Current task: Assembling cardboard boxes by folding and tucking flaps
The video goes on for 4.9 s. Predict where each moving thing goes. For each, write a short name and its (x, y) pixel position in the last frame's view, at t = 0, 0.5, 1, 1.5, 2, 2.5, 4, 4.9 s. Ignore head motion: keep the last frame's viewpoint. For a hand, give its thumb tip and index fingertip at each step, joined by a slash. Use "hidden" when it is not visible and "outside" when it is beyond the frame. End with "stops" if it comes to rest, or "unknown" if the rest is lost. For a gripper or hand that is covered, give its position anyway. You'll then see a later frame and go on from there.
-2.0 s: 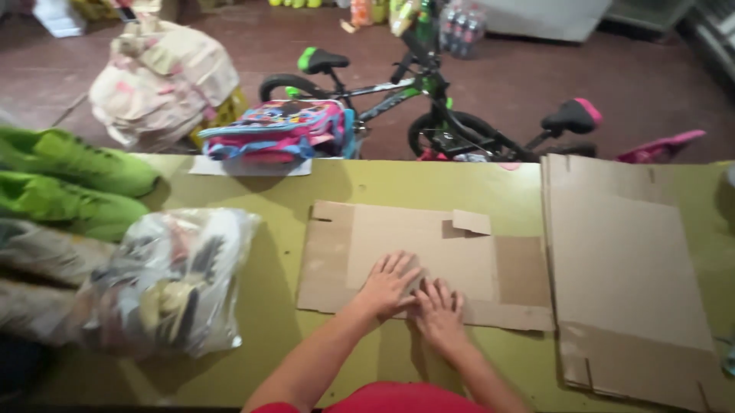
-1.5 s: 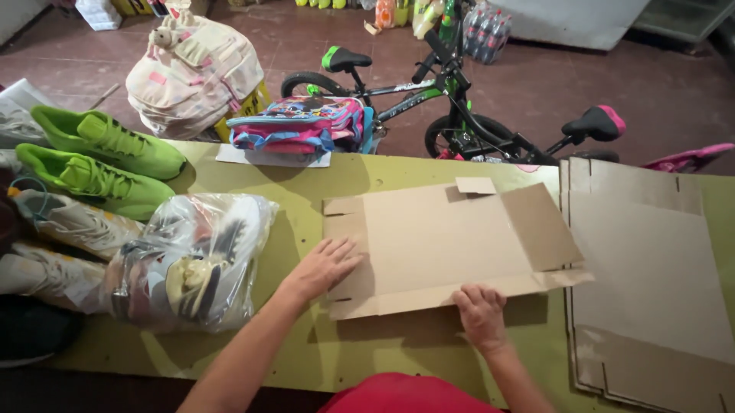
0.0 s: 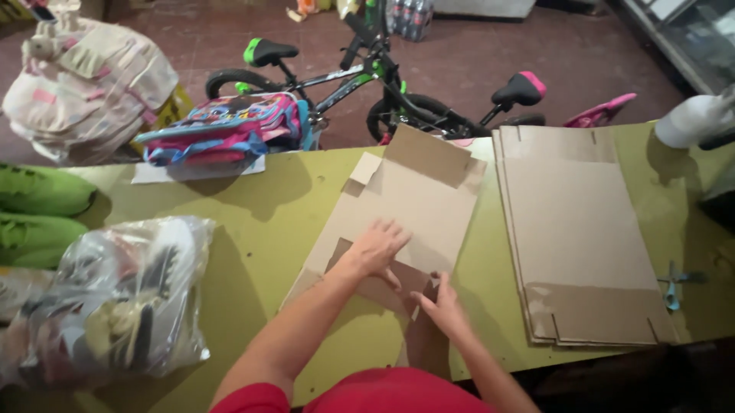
brown cardboard box (folding tray blank): (396, 229) (397, 228) (391, 217) (384, 225) (372, 230) (367, 235) (374, 248) (377, 240)
left hand: (398, 295)/(405, 239) (397, 292)/(402, 250) (373, 281)/(381, 266) (389, 293)/(392, 279) (364, 289)/(360, 267) (309, 363)/(314, 313) (285, 289)/(294, 283) (291, 304)/(246, 272)
right hand: (412, 295)/(431, 275) (418, 293)/(437, 264) (421, 361)/(427, 306) (439, 295)/(450, 289) (441, 302)/(435, 300) (389, 344)/(372, 309) (395, 346)/(376, 293) (389, 283)/(391, 279)

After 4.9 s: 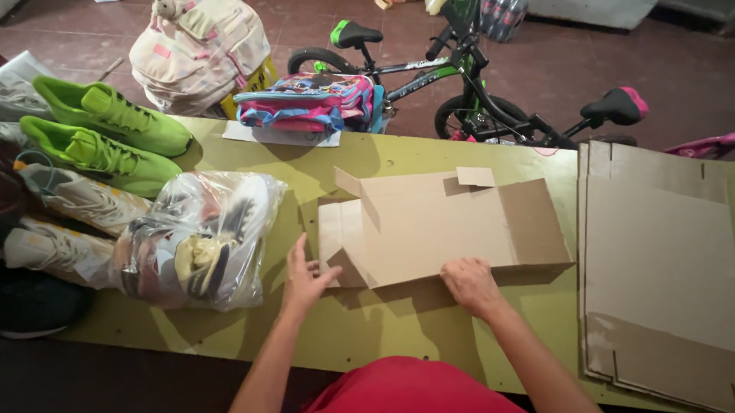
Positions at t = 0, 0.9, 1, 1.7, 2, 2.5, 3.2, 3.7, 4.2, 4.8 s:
brown cardboard box (folding tray blank): (436, 232) (445, 234) (438, 232) (408, 219) (409, 214) (400, 223) (398, 228) (365, 239) stops
left hand: (347, 273)/(311, 235) (377, 313)/(375, 294) (373, 318)/(374, 298) (407, 316)/(412, 303) (414, 306)/(412, 282) (308, 296)/(315, 276) (365, 302)/(360, 296) (378, 311)/(367, 331) (363, 334)/(362, 337) (382, 311)/(374, 316)
right hand: (441, 277)/(443, 273) (404, 312)/(402, 307) (403, 310)/(402, 305) (411, 309)/(409, 294) (419, 315)/(415, 297) (446, 317)/(433, 309) (442, 318)/(435, 311) (447, 311)/(434, 305) (432, 305)/(439, 309) (423, 293)/(436, 284)

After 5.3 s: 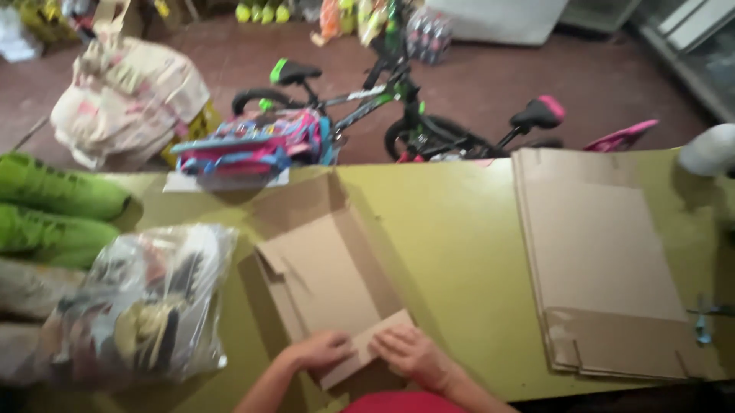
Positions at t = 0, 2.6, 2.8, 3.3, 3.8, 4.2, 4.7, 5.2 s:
brown cardboard box (folding tray blank): (328, 279) (368, 239) (368, 238) (367, 236) (367, 237) (376, 244) (378, 238) (382, 244)
left hand: (355, 349)/(343, 355) (357, 311)/(356, 312) (350, 310)/(351, 309) (348, 314)/(351, 313) (351, 311)/(350, 315) (345, 322)/(351, 314) (361, 313)/(361, 314) (356, 311)/(356, 314)
right hand: (383, 361)/(372, 345) (389, 313)/(389, 313) (417, 315)/(410, 311) (391, 312)/(389, 314) (374, 310)/(378, 314) (430, 324)/(416, 322) (380, 314)/(384, 318) (407, 325)/(405, 320)

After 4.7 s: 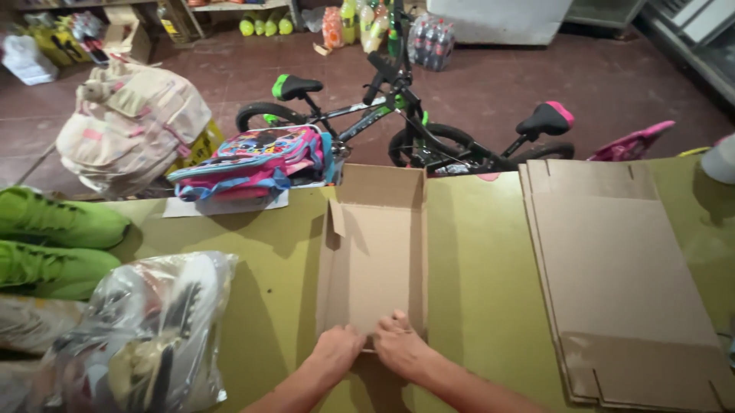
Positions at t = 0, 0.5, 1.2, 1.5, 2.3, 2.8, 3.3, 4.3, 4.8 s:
brown cardboard box (folding tray blank): (374, 264) (378, 271) (381, 268) (382, 266) (397, 264) (395, 277) (382, 265) (394, 279) (392, 275)
left hand: (358, 344)/(359, 344) (354, 341)/(354, 344) (362, 341)/(360, 342) (367, 343)/(358, 345) (382, 367)/(385, 344) (324, 339)/(334, 322) (371, 339)/(380, 317) (374, 374)/(365, 374) (376, 377)/(366, 372)
right hand: (377, 346)/(382, 351) (406, 358)/(403, 352) (387, 351)/(391, 346) (371, 341)/(376, 340) (400, 363)/(398, 363) (479, 313)/(462, 307) (388, 360)/(387, 351) (463, 322)/(463, 322) (451, 334)/(447, 333)

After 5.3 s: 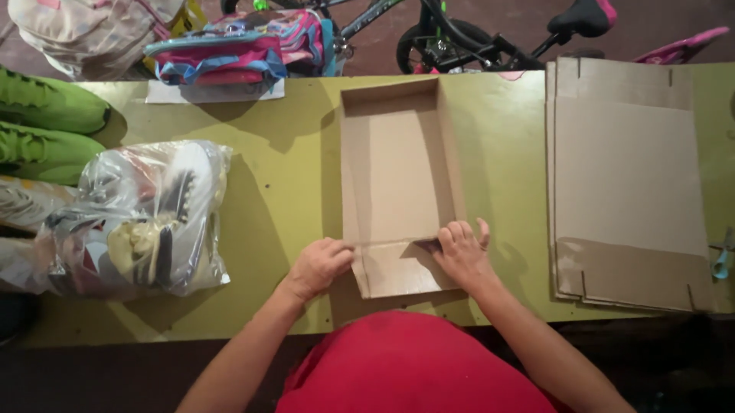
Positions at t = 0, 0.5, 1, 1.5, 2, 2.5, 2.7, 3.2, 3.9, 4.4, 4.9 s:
left hand: (358, 262)/(351, 260) (355, 279)/(352, 276) (377, 246)/(377, 245) (389, 238)/(390, 241) (412, 245)/(409, 238) (414, 240)/(411, 240) (415, 239)/(411, 240) (415, 241)/(413, 237) (427, 243)/(419, 233) (406, 239)/(402, 231) (404, 239)/(403, 226)
right hand: (433, 246)/(444, 241) (428, 249)/(442, 238) (431, 249)/(441, 238) (442, 247)/(439, 239) (441, 246)/(439, 236) (441, 247)/(436, 233) (417, 289)/(422, 253) (446, 253)/(443, 248) (448, 237)/(444, 227) (438, 237)/(434, 213) (423, 248)/(415, 232)

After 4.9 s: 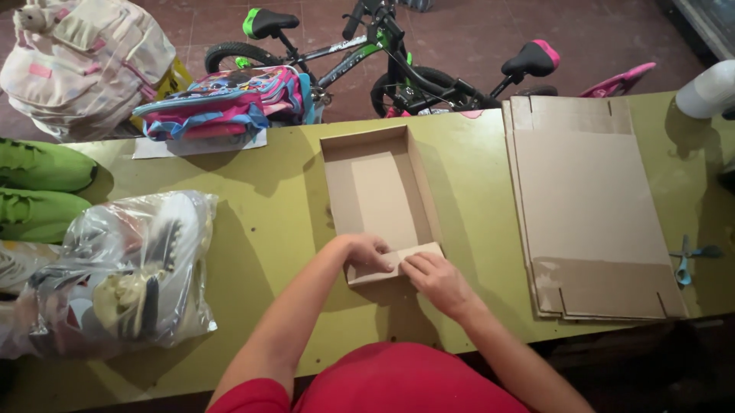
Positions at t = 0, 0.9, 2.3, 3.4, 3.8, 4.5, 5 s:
brown cardboard box (folding tray blank): (379, 204) (385, 214) (384, 218) (315, 233) (261, 235) (269, 229) (280, 220)
left hand: (392, 271)/(389, 259) (386, 279)/(385, 281) (357, 287)/(359, 288) (293, 303)/(297, 303) (248, 304)/(248, 307) (322, 299)/(314, 295) (435, 305)/(419, 287)
right hand: (410, 278)/(400, 263) (411, 275)/(411, 281) (417, 275)/(420, 278) (381, 286)/(372, 289) (326, 286)/(319, 288) (491, 291)/(525, 267) (565, 332)/(581, 277)

